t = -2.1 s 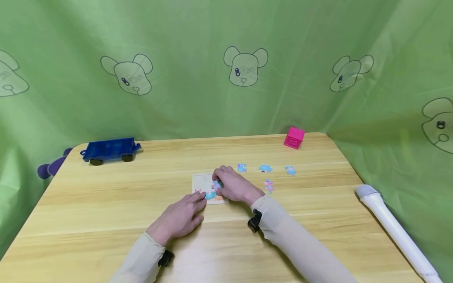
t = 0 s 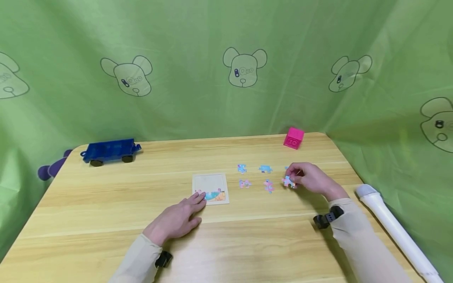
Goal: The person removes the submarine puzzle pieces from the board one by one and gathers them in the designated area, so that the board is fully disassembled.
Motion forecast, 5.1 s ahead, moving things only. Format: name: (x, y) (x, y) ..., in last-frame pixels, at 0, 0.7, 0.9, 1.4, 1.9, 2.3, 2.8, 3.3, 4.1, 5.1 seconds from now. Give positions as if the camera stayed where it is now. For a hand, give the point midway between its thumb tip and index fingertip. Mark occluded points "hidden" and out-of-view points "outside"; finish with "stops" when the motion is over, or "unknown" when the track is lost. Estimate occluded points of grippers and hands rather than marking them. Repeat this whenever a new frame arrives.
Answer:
right hand: (299, 177) (305, 180) (304, 180) (293, 173) (243, 181) (223, 188) (223, 194) (218, 195) (211, 194) (214, 190)

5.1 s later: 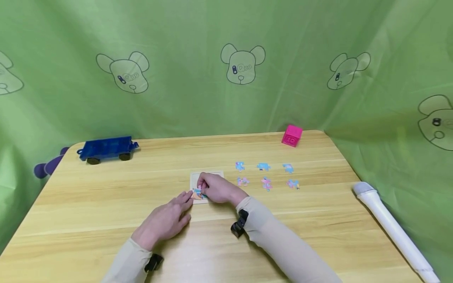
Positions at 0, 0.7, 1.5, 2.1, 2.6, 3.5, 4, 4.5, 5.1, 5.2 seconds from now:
peach and blue corner puzzle piece: (198, 193) (200, 193) (238, 193) (246, 202) (246, 202) hidden hidden hidden hidden hidden
right hand: (212, 188) (215, 187) (249, 188) (256, 195) (253, 192) (219, 192) (216, 194) (216, 194) (217, 191) (217, 190)

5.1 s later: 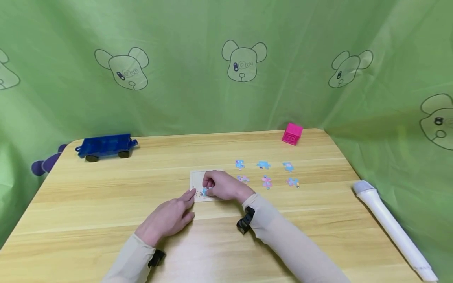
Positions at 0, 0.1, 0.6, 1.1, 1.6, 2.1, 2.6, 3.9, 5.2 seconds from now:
turquoise edge puzzle piece: (205, 192) (205, 192) (207, 193) (206, 193) (209, 193) (228, 196) (249, 195) (270, 199) hidden
right hand: (217, 190) (217, 189) (218, 188) (219, 189) (221, 188) (239, 191) (260, 189) (279, 191) (224, 189)

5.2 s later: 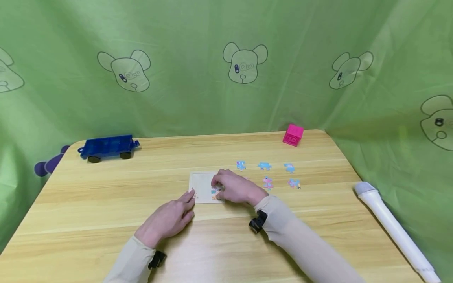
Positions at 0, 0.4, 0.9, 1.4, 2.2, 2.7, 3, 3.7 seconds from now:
orange corner puzzle piece: (215, 194) (215, 193) (215, 194) (215, 193) (221, 196) (242, 197) (262, 196) (300, 205)
right hand: (225, 190) (225, 191) (225, 192) (225, 193) (230, 189) (250, 189) (271, 189) (307, 196)

